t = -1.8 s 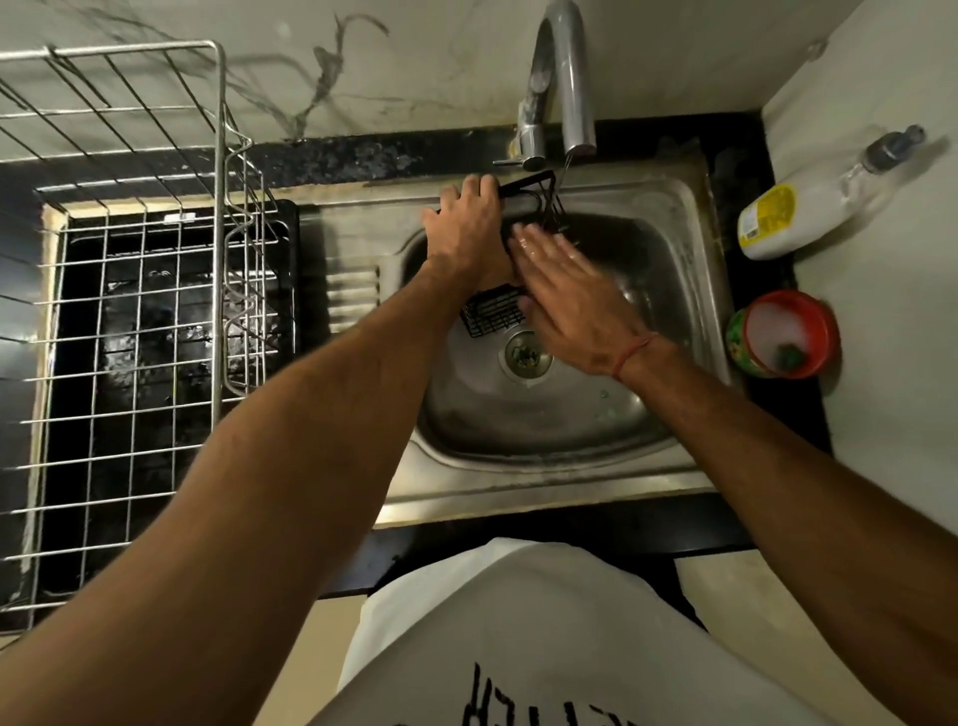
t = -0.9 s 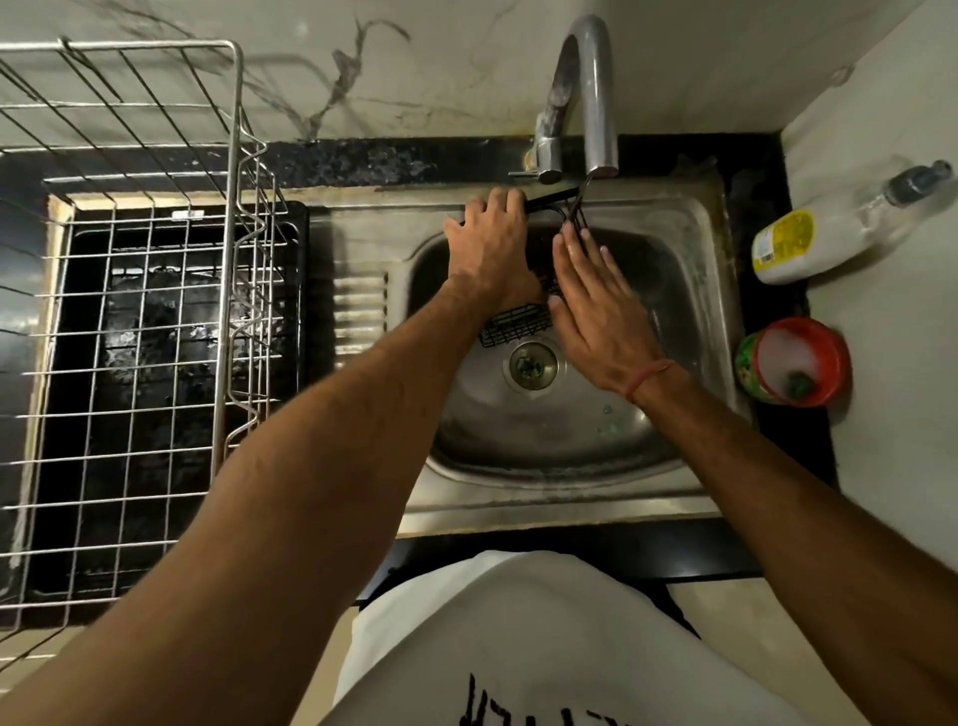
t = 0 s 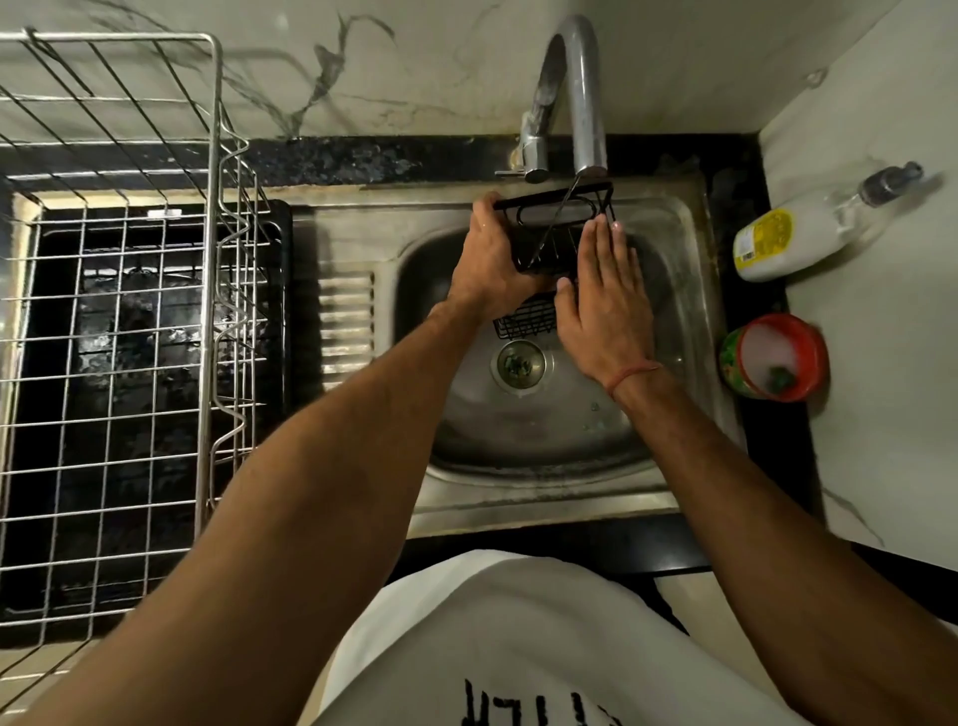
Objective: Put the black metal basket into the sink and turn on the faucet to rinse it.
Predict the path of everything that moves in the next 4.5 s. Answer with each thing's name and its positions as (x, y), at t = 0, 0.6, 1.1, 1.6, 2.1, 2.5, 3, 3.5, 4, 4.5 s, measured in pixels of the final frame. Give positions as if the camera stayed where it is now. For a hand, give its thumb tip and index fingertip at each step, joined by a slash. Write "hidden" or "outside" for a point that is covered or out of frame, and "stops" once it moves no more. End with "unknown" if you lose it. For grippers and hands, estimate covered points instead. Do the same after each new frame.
black wire basket: (551, 262) (562, 260) (550, 272) (565, 274) (554, 275) (527, 284) (503, 304) (493, 326) (499, 337) (500, 336)
left hand: (565, 280)/(505, 205) (555, 265)/(516, 202) (557, 303)/(509, 222) (552, 184)/(556, 226) (537, 174)/(540, 237) (506, 244)/(490, 282) (510, 258)/(499, 291) (488, 278)/(490, 301) (519, 396)/(460, 320) (524, 387)/(466, 331)
right hand: (569, 278)/(599, 224) (551, 254)/(563, 202) (547, 218)/(553, 197) (596, 187)/(596, 221) (564, 194)/(580, 232) (564, 214)/(569, 240) (557, 229)/(542, 233) (521, 284)/(538, 248) (517, 285)/(534, 247) (501, 352)/(498, 295)

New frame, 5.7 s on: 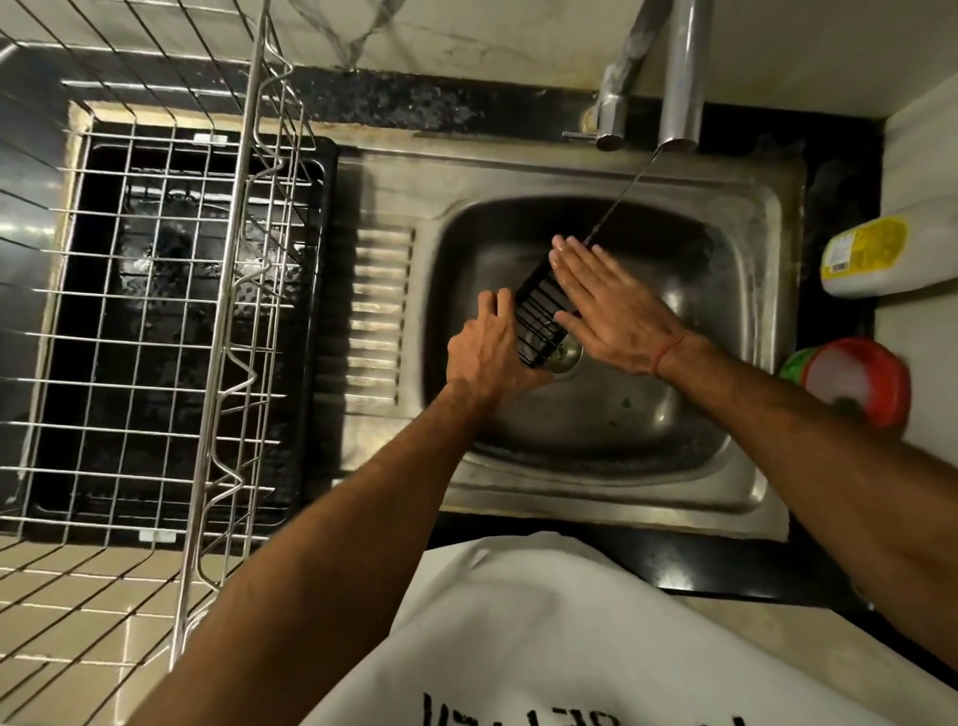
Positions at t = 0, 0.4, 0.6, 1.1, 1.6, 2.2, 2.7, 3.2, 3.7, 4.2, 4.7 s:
black wire basket: (539, 311) (541, 296) (533, 296) (559, 279) (582, 279) (597, 276) (618, 279) (622, 281) (573, 273) (556, 274) (539, 284)
left hand: (556, 375)/(508, 303) (543, 347)/(503, 260) (532, 341)/(468, 274) (541, 325)/(497, 241) (540, 316)/(523, 226) (537, 297)/(494, 223) (544, 287)/(514, 219) (547, 288)/(515, 214) (533, 291)/(481, 215) (517, 302)/(452, 228) (525, 310)/(451, 241)
right hand: (558, 305)/(561, 244) (566, 288)/(583, 230) (564, 282)/(585, 226) (564, 291)/(575, 237) (550, 288)/(557, 237) (553, 274)/(569, 225) (540, 279)/(544, 230) (550, 278)/(562, 231) (574, 263)/(600, 218) (603, 265)/(633, 215) (598, 248)/(622, 211)

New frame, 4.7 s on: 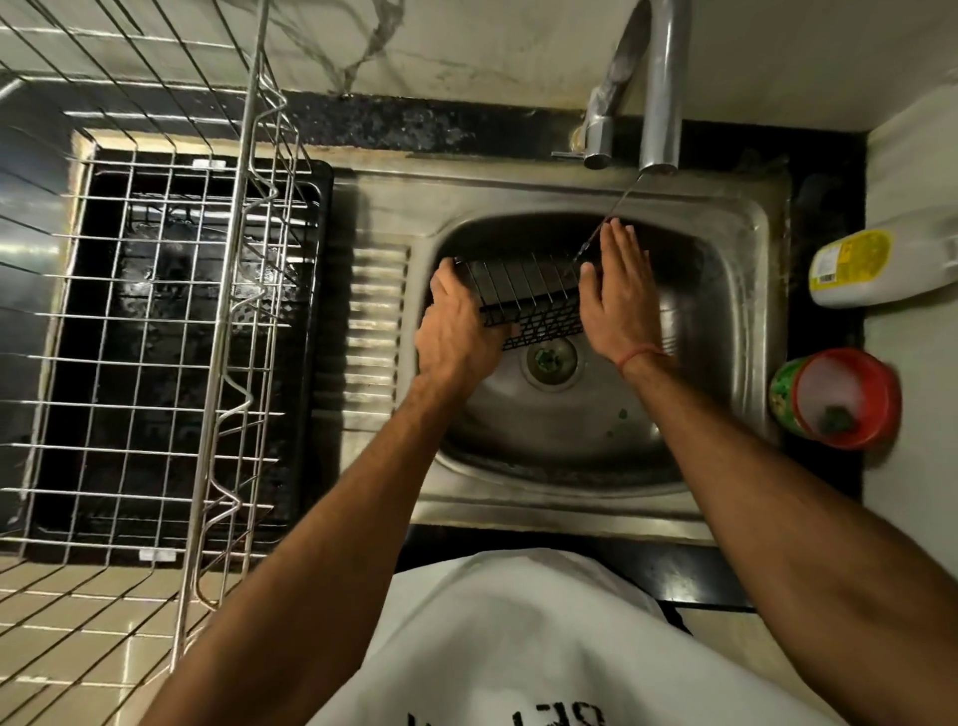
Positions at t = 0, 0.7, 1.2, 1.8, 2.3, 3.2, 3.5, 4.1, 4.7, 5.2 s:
black wire basket: (531, 299) (532, 260) (548, 269) (560, 265) (599, 269) (575, 263) (567, 263) (567, 276) (572, 275) (563, 290)
left hand: (519, 326)/(444, 259) (595, 287)/(564, 187) (552, 308)/(526, 215) (548, 304)/(529, 213) (601, 287)/(592, 185) (558, 174)/(563, 212) (542, 169)/(550, 201) (553, 183)/(558, 216) (543, 203)/(560, 260) (565, 245)/(541, 282)
right hand: (589, 264)/(611, 227) (578, 206)/(565, 192) (570, 256)/(594, 198) (583, 243)/(613, 181) (648, 229)/(672, 183) (574, 308)/(584, 245) (579, 300)/(589, 241) (615, 208)/(611, 204) (663, 208)/(643, 219) (664, 240)/(634, 277)

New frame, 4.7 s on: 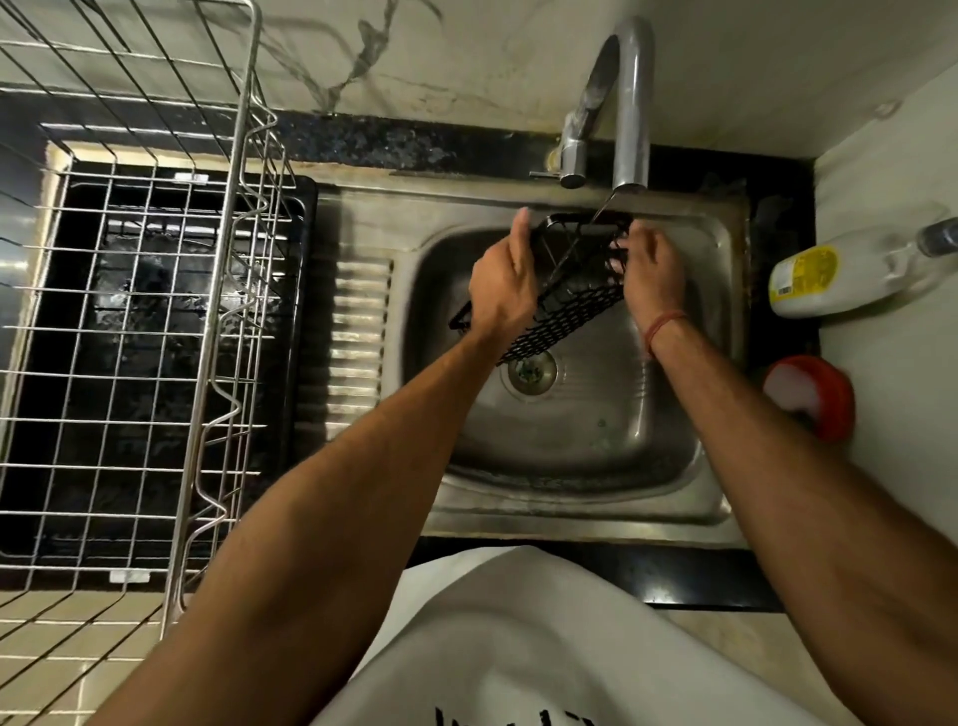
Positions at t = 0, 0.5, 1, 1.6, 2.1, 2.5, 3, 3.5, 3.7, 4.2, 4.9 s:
black wire basket: (551, 287) (542, 302) (531, 304) (523, 306) (528, 313) (535, 302) (566, 293) (583, 295) (584, 298) (571, 309) (555, 346)
left hand: (523, 219)/(539, 273) (544, 259)/(521, 294) (522, 259)/(512, 293) (496, 259)/(494, 273) (506, 266)/(502, 271) (524, 252)/(503, 272) (577, 247)/(586, 238) (625, 212)/(611, 227) (650, 207)/(630, 244) (514, 270)/(527, 288) (502, 359)/(513, 333)
right hand: (634, 225)/(616, 235) (636, 254)/(608, 290) (555, 260)/(566, 259) (544, 251)/(550, 246) (540, 303)/(545, 255) (533, 295)/(552, 247) (583, 277)/(604, 245) (618, 271)/(615, 244) (639, 240)/(614, 253) (627, 262)/(624, 272) (592, 346)/(592, 325)

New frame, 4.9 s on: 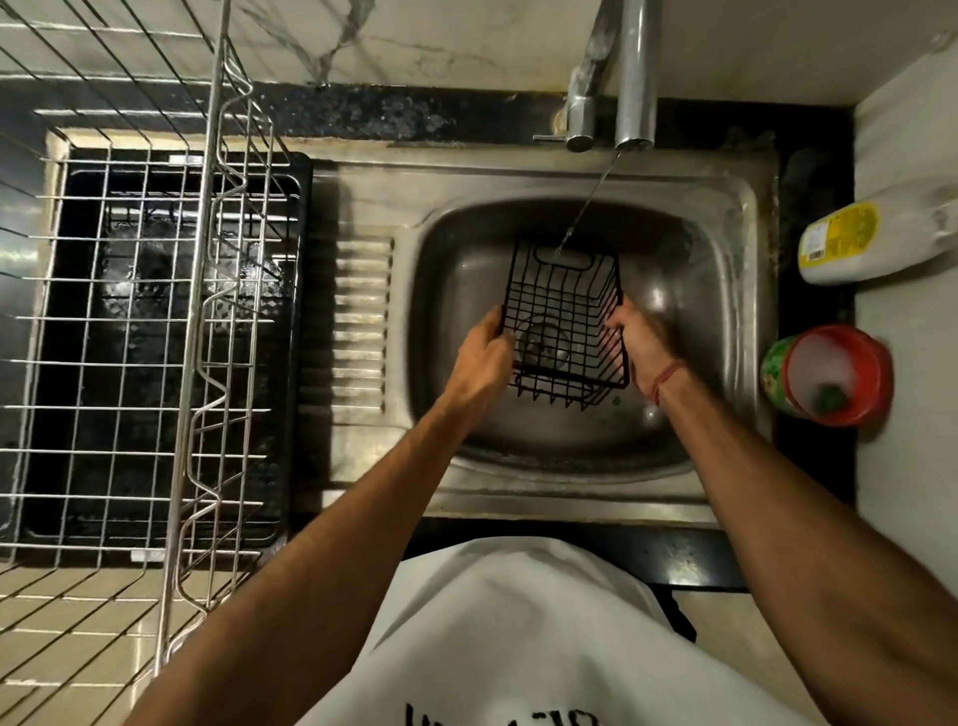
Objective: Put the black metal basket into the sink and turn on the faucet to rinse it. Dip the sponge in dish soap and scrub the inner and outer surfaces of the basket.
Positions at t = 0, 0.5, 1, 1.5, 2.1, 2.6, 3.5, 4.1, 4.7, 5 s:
small green sponge: (828, 398) (828, 398) (828, 398) (828, 398) (828, 398) hidden hidden hidden (828, 359) (737, 322)
chrome faucet handle: (555, 138) (555, 138) (555, 138) (555, 138) (569, 112) (577, 137) stops
left hand: (508, 337)/(520, 309) (508, 389)/(505, 346) (502, 384)/(499, 353) (510, 315)/(499, 277) (568, 201)/(577, 139) (685, 272)/(672, 193) (782, 389)/(805, 355) (776, 390)/(798, 351) (757, 369)/(779, 342) (678, 325)/(675, 306)
right hand: (604, 321)/(605, 299) (604, 328)/(604, 288) (597, 340)/(596, 299) (600, 294)/(626, 251) (642, 240)/(659, 171) (750, 263)/(782, 208) (789, 377)/(799, 362) (776, 387)/(781, 366) (832, 366)/(826, 351) (745, 332)/(737, 312)

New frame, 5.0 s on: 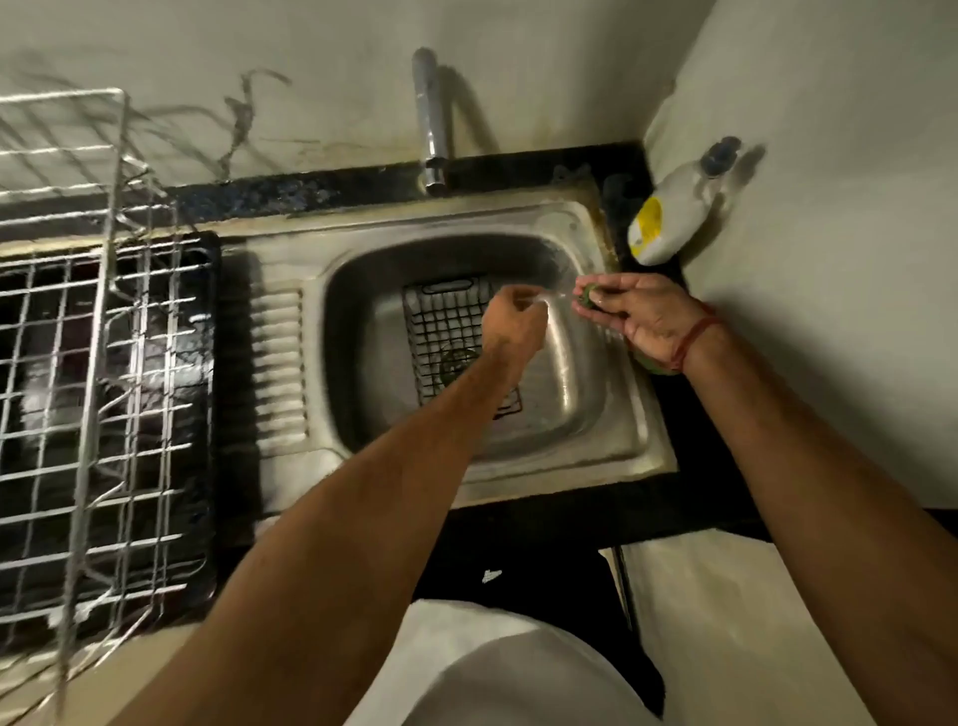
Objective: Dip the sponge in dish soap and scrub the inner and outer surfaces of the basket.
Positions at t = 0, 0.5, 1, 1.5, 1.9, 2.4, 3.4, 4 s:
small green sponge: (587, 298) (443, 318) (435, 345) (438, 362) (428, 335) (426, 318) (442, 364) (443, 376)
left hand: (542, 309)/(538, 295) (433, 358)/(399, 327) (426, 369)/(404, 328) (428, 369)/(405, 330) (425, 369)/(405, 329) (427, 370)/(407, 330) (400, 329)/(415, 329) (400, 329)/(416, 332)
right hand: (591, 301)/(580, 287) (437, 328)/(436, 317) (437, 339)/(436, 348) (448, 364)/(441, 370) (434, 338)/(426, 340) (430, 325)/(425, 322) (452, 370)/(445, 368) (444, 389)/(445, 382)

